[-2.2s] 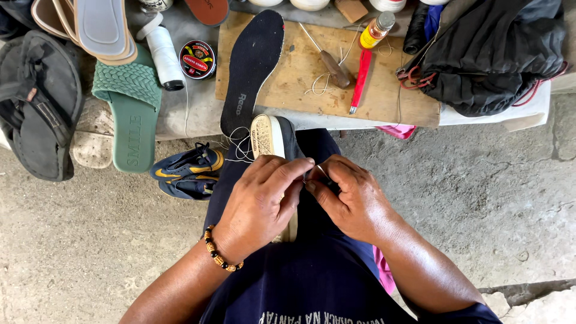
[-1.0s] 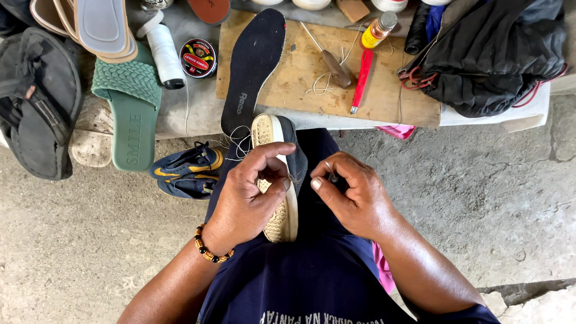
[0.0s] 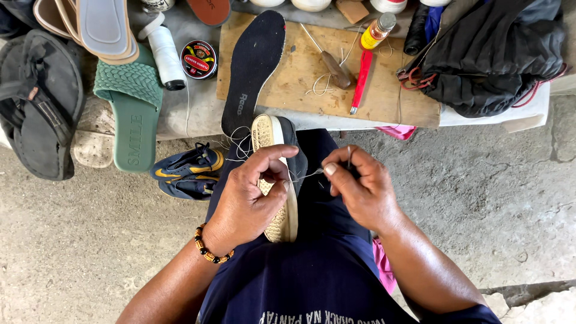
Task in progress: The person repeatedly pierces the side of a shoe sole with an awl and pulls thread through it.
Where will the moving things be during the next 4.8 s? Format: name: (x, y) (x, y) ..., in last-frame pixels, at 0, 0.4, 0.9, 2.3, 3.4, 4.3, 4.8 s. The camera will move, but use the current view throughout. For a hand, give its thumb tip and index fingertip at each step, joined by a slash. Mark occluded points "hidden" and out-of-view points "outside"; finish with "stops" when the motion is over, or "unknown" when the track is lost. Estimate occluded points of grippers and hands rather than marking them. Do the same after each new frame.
black-handled stitching awl: (346, 168) (326, 188) (341, 175) (386, 160) (312, 157) (320, 165) (318, 165)
white stitching thread: (306, 176) (297, 186) (309, 175) (296, 143) (282, 149) (286, 158) (290, 159)
left hand: (284, 185)/(296, 153) (289, 185)/(301, 153) (291, 183)/(305, 156) (263, 165)/(262, 144) (263, 175)/(259, 148) (239, 177)/(237, 175) (262, 170)/(259, 157)
right hand: (327, 168)/(320, 165) (299, 191)/(298, 173) (319, 175)/(315, 176) (374, 143)/(393, 111) (302, 158)/(294, 148) (314, 165)/(305, 149) (307, 166)/(309, 171)

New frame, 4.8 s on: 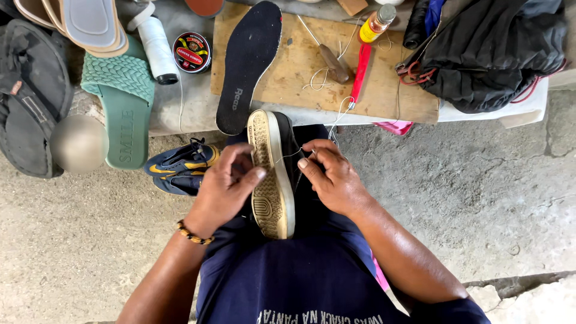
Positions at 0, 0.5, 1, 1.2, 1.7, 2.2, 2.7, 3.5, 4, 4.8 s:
black-handled stitching awl: (317, 163) (308, 164) (327, 169) (370, 159) (324, 140) (313, 164) (309, 176) (303, 171) (300, 168) (298, 166)
white stitching thread: (288, 157) (288, 162) (296, 164) (314, 158) (301, 160) (327, 137) stops
left hand: (259, 168)/(256, 154) (293, 177)/(261, 128) (290, 167)/(258, 122) (290, 166)/(257, 122) (289, 176)/(256, 126) (280, 180)/(254, 128) (274, 175)/(258, 129) (277, 175)/(260, 130) (282, 176)/(264, 132) (277, 172)/(261, 128)
right hand: (305, 164)/(307, 169) (297, 164)/(299, 163) (314, 147)/(316, 166) (363, 137)/(360, 148) (317, 142)/(308, 130) (306, 166)/(295, 156) (294, 177)/(281, 162) (293, 170)/(286, 167) (294, 169)/(297, 172) (296, 171)/(290, 172)

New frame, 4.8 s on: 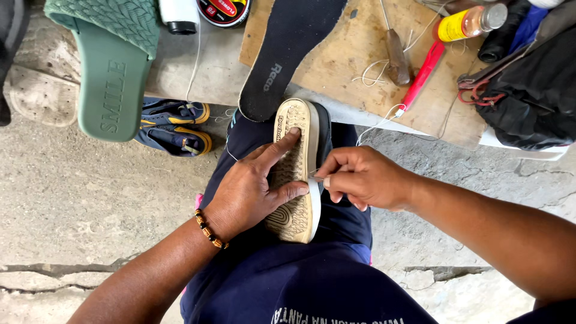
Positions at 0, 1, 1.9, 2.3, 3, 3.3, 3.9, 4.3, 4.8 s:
dark sneaker with cream sole: (297, 169) (297, 169) (308, 185) (305, 179) (305, 177) (307, 177) (310, 177) (314, 182) (308, 174)
white stitching thread: (364, 133) (364, 133) (294, 165) (289, 164) (291, 164) (296, 165) (320, 162) (305, 161) (312, 158)
left hand: (311, 186)/(300, 124) (312, 188)/(299, 123) (292, 180)/(296, 164) (284, 178)/(284, 166) (285, 175)/(293, 153) (291, 188)/(304, 162) (309, 183)/(314, 153) (321, 200)/(322, 138) (289, 172)/(264, 179)
right hand: (328, 183)/(319, 181) (316, 187)/(318, 176) (320, 184)/(326, 175) (319, 182)/(330, 177) (317, 181)/(329, 175) (317, 181)/(327, 174) (316, 181)/(346, 172) (321, 173)/(320, 175) (298, 190)/(321, 173)

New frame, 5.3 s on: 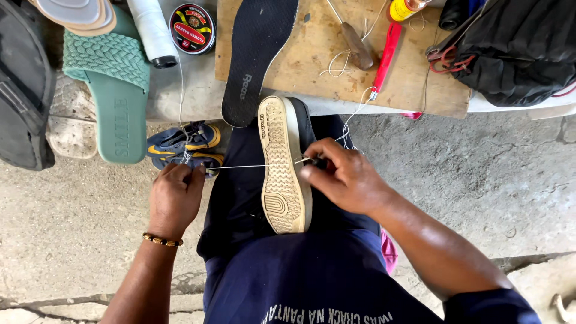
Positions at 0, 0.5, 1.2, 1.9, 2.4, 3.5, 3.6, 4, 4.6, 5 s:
dark sneaker with cream sole: (284, 165) (284, 165) (287, 172) (288, 180) (289, 212) (285, 168) (286, 166) (285, 167) (286, 164) (282, 162)
black-handled stitching awl: (319, 163) (329, 164) (429, 243) (417, 179) hidden (424, 141) (369, 159) (335, 161) (347, 166) (316, 168)
white stitching thread: (252, 167) (301, 161) (371, 190) (330, 169) (346, 153) (332, 147) (321, 152) (310, 153) (314, 160) (304, 159)
left hand: (199, 169)/(191, 182) (229, 173)/(220, 157) (319, 170)/(320, 162) (313, 171)/(321, 142) (378, 184)/(393, 166) (266, 155)/(267, 136) (270, 163)/(259, 147) (265, 179)/(248, 195) (278, 178)/(274, 168) (279, 174)/(271, 161)
right hand: (299, 175)/(308, 159) (313, 166)/(305, 156) (423, 245)/(388, 230) (376, 176)/(359, 176) (319, 170)/(323, 187) (401, 124)/(440, 73) (356, 142)/(355, 120) (315, 164)/(315, 166) (332, 166)/(315, 162) (287, 174)/(312, 165)

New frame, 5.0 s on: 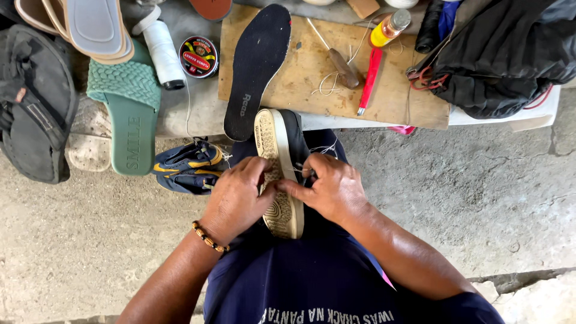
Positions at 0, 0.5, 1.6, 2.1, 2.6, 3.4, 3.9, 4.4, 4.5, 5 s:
white stitching thread: (300, 169) (274, 171) (317, 146) (317, 146) (317, 146) (317, 146) (317, 146) (317, 146) (271, 174) (290, 177)
left hand: (276, 183)/(269, 171) (247, 172)/(231, 176) (290, 182)/(266, 128) (287, 184)/(265, 133) (293, 183)/(267, 131) (288, 182)/(266, 132) (289, 182)/(265, 132) (288, 188)/(266, 135) (274, 184)/(264, 148) (279, 197)/(277, 202)
right hand: (284, 182)/(306, 174) (282, 183)/(304, 176) (307, 184)/(294, 168) (310, 181)/(295, 167) (306, 178)/(298, 176) (300, 172)/(294, 169) (302, 177)/(297, 170) (301, 181)/(299, 171) (303, 182)/(303, 171) (299, 176)/(305, 171)

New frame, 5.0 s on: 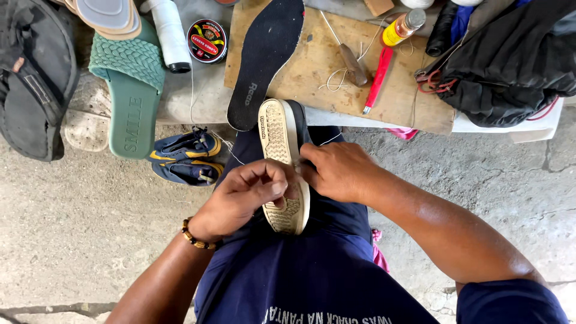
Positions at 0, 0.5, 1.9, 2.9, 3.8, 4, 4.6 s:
black-handled stitching awl: (308, 165) (307, 165) (344, 161) (317, 160) (323, 165) (322, 166) (505, 219)
white stitching thread: (293, 168) (294, 167) (310, 160) (296, 159) (300, 162) (298, 163) (386, 162)
left hand: (281, 188)/(279, 192) (287, 181)/(289, 163) (300, 189)/(293, 138) (236, 162)/(226, 142) (263, 169)/(259, 147) (265, 169)/(261, 145) (317, 160)/(317, 157)
right hand: (301, 169)/(306, 165) (299, 169)/(305, 164) (335, 151)/(334, 157) (312, 161)/(305, 152) (313, 166)/(307, 156) (312, 170)/(305, 162) (551, 245)/(553, 199)

